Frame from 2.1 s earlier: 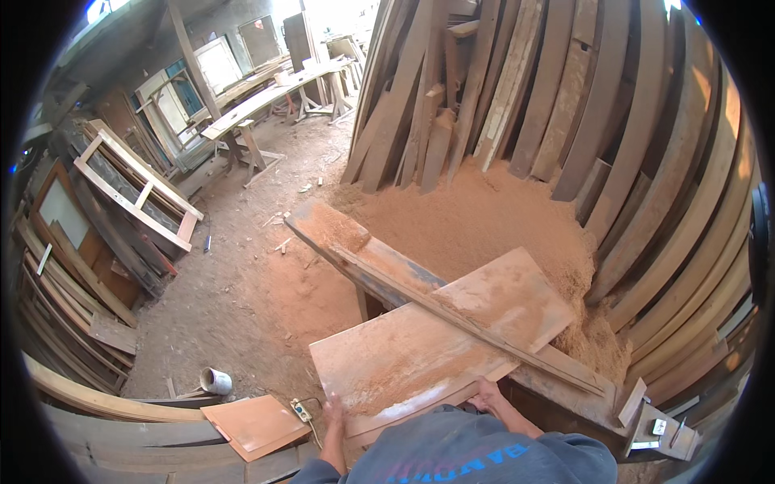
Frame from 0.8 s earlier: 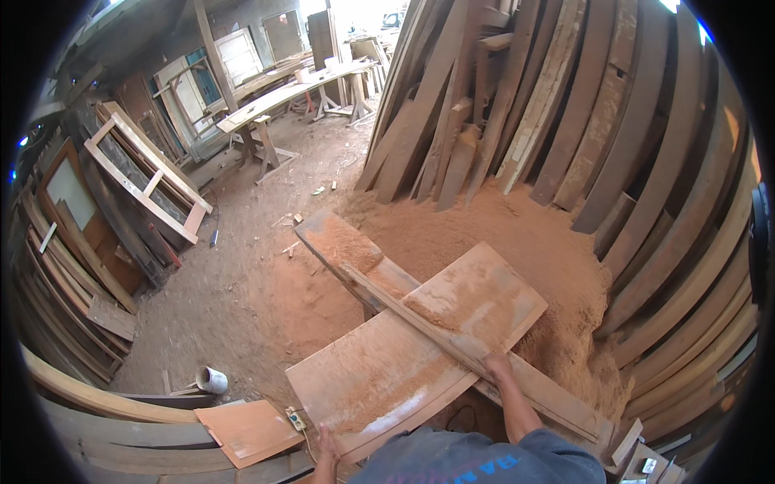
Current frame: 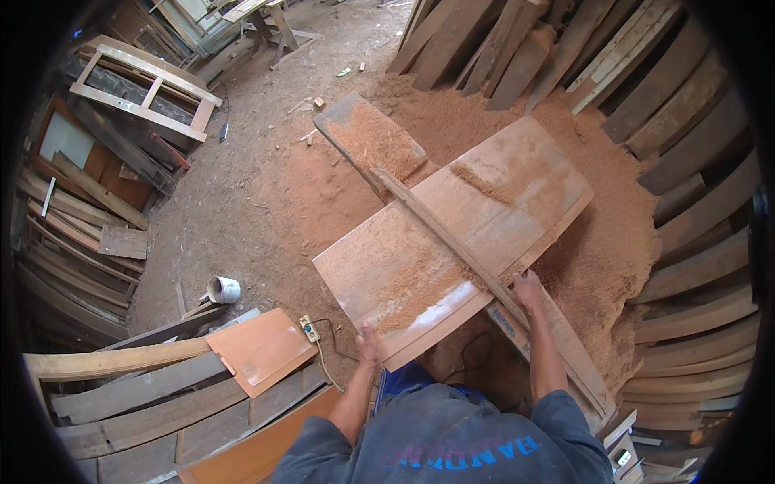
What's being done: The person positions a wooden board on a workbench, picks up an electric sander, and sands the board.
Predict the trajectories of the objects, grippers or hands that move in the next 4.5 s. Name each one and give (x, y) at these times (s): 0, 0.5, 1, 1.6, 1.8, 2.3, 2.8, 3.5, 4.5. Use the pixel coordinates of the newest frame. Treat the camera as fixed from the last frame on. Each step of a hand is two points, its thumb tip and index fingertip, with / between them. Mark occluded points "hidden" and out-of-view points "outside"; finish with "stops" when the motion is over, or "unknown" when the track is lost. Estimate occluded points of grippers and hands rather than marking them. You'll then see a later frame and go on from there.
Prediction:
wide wooden board: (458, 232) (469, 213) (471, 209) (469, 200) (468, 196) (471, 201) (468, 206) (479, 203) (465, 206)
long thin wooden strip: (499, 290) (499, 290) (512, 303) (503, 329) (510, 318) (506, 305) (507, 304) (507, 303) (500, 300)
left hand: (365, 323)/(374, 321) (396, 300)/(400, 309) (393, 293)/(390, 306) (376, 288)/(371, 306) (378, 287)/(371, 303) (375, 295)/(367, 309) (380, 291)/(381, 300) (362, 268)/(367, 276) (359, 280)/(367, 292)
right hand: (518, 271)/(523, 276) (536, 231)/(534, 243) (530, 312)/(532, 320) (514, 317)/(527, 316) (524, 305)/(536, 305) (537, 302)/(546, 301) (538, 299)/(546, 299) (543, 308)/(551, 307) (541, 311)/(548, 309)

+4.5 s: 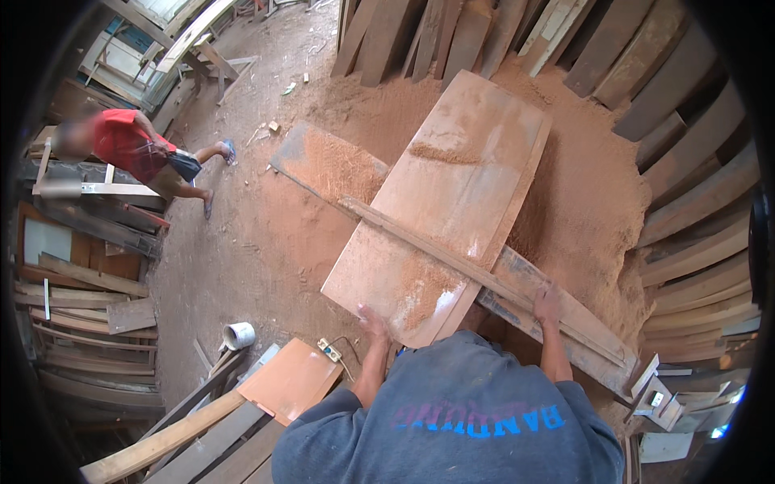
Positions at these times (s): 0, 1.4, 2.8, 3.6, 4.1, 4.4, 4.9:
wide wooden board: (442, 203) (450, 212) (450, 199) (445, 201) (448, 201) (466, 192) (466, 192)
left hand: (359, 305)/(371, 311) (349, 302)/(365, 306) (344, 284)/(351, 294) (347, 282)/(353, 293) (355, 280)/(343, 279) (416, 294)/(397, 266) (454, 282)/(448, 258)
right hand: (541, 289)/(548, 283) (514, 234)/(510, 241) (509, 274)/(513, 276) (529, 282)/(536, 286) (541, 306)/(543, 303) (540, 344)/(539, 343) (533, 375)/(529, 379)

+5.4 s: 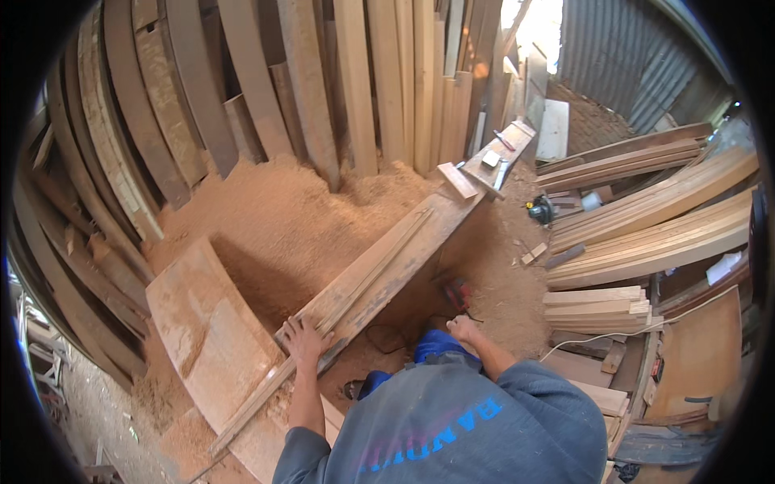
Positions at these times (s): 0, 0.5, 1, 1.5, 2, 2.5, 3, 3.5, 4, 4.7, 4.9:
wide wooden board: (224, 357) (224, 357) (224, 357) (224, 357) (224, 357) (224, 357) (224, 357) (224, 357) (245, 373) (247, 388) (247, 388)
red electric sander: (455, 293) (455, 293) (455, 293) (455, 293) (450, 302) (445, 312) (438, 324) (418, 347) (390, 359) (386, 407) (380, 426)
left hand: (331, 335)/(303, 314) (326, 344)/(299, 323) (331, 333)/(299, 310) (374, 288)/(344, 269) (381, 295)/(356, 263) (384, 291)/(358, 260) (390, 278)/(361, 258) (330, 348)/(294, 348) (293, 466)/outside (417, 418)/(412, 423) (420, 430)/(418, 435)
right hand: (448, 323)/(453, 327) (440, 318)/(444, 323) (472, 361)/(478, 365) (461, 322)/(464, 320) (458, 310)/(461, 312) (457, 302)/(459, 304) (427, 309)/(428, 311) (417, 351)/(419, 347) (388, 377)/(367, 360) (395, 415)/(380, 410) (389, 443)/(381, 431)

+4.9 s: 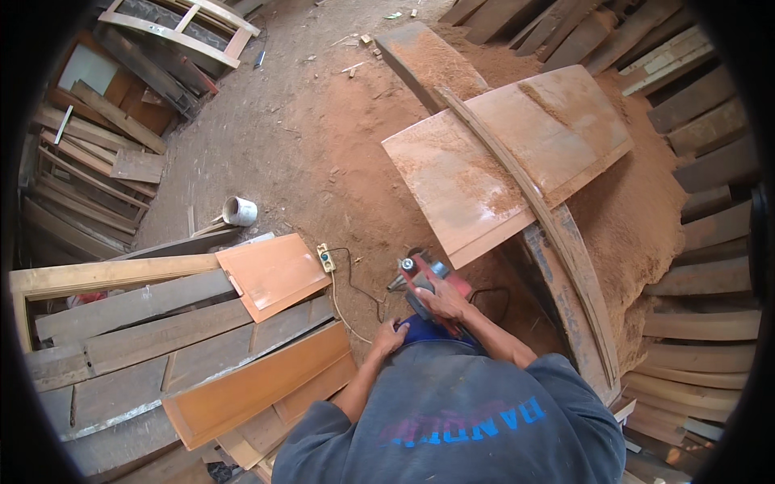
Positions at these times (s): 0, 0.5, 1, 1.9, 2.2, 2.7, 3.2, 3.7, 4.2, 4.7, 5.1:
red electric sander: (434, 286) (402, 234) (413, 195) (445, 249) (417, 201) (398, 171) (437, 231) (386, 144) (449, 259) (393, 160) (403, 181)
left hand: (408, 322)/(398, 317) (403, 264)/(374, 251) (410, 225)/(387, 211) (440, 281)/(414, 263) (410, 227)/(393, 215) (389, 191)/(381, 185) (430, 261)/(412, 247) (375, 163)/(372, 159) (443, 289)/(420, 270) (384, 182)/(378, 175) (394, 201)/(389, 196)
right hand: (417, 292)/(426, 285) (399, 240)/(405, 251) (412, 205)/(418, 213) (448, 275)/(452, 280) (413, 212)/(422, 220) (390, 172)/(399, 179) (437, 252)/(441, 258) (376, 143)/(385, 155) (453, 283)/(455, 287) (384, 164)/(395, 173) (397, 185)/(406, 194)

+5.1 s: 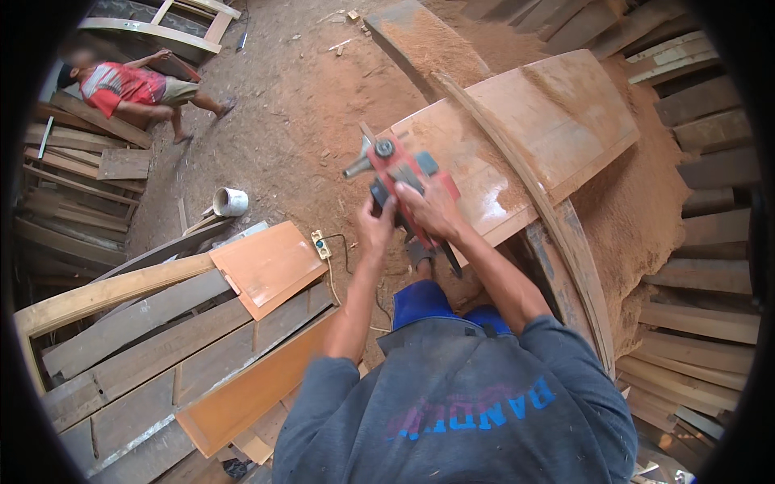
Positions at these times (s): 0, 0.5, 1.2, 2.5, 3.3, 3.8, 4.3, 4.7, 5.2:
red electric sander: (406, 181) (453, 260) (394, 151) (384, 142) (442, 244) (384, 144) (442, 242) (426, 213) (432, 215)
left hand: (395, 199)/(389, 191) (441, 285)/(428, 267) (379, 167)/(377, 162) (368, 156)/(368, 154) (430, 267)/(420, 253) (372, 161)/(368, 156) (432, 265)/(421, 252) (416, 231)/(409, 220) (413, 236)/(408, 223)
right hand: (400, 188)/(409, 193) (456, 289)/(459, 287) (381, 157)/(392, 160) (372, 143)/(385, 150) (444, 270)/(448, 269) (372, 145)/(383, 154) (444, 267)/(445, 261) (424, 230)/(429, 228) (427, 232)/(430, 231)

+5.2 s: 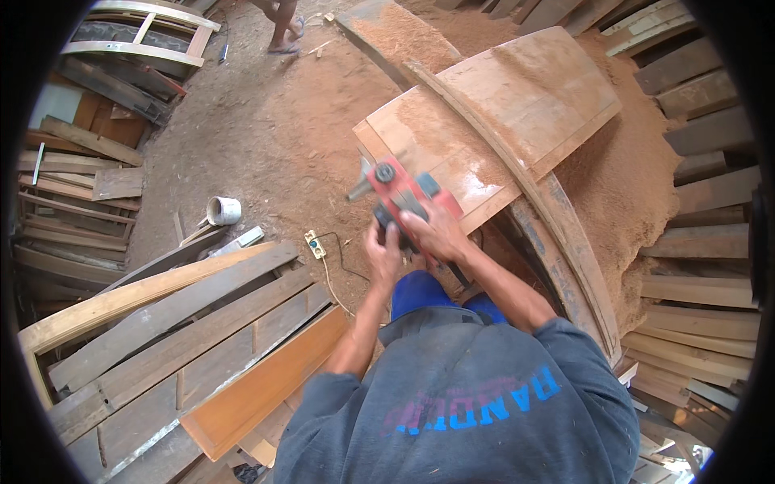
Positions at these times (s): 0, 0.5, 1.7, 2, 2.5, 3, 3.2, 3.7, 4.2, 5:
red electric sander: (407, 202) (410, 215) (414, 221) (364, 154) (387, 177) (415, 221) (388, 197) (401, 247) (448, 293) (421, 285)
left hand: (391, 224)/(386, 213) (403, 242)/(392, 230) (401, 246)/(394, 233) (348, 174)/(348, 166) (366, 197)/(370, 189) (395, 244)/(397, 232) (336, 217)/(345, 209) (314, 257)/(317, 249) (417, 315)/(409, 303) (408, 296)/(413, 289)
right hand: (401, 218)/(407, 218) (410, 239)/(417, 237) (414, 244)/(418, 242) (353, 163)/(366, 168) (379, 188)/(388, 189) (413, 243)/(420, 238) (382, 220)/(390, 216) (396, 276)/(399, 259) (449, 326)/(451, 309) (405, 304)/(415, 288)

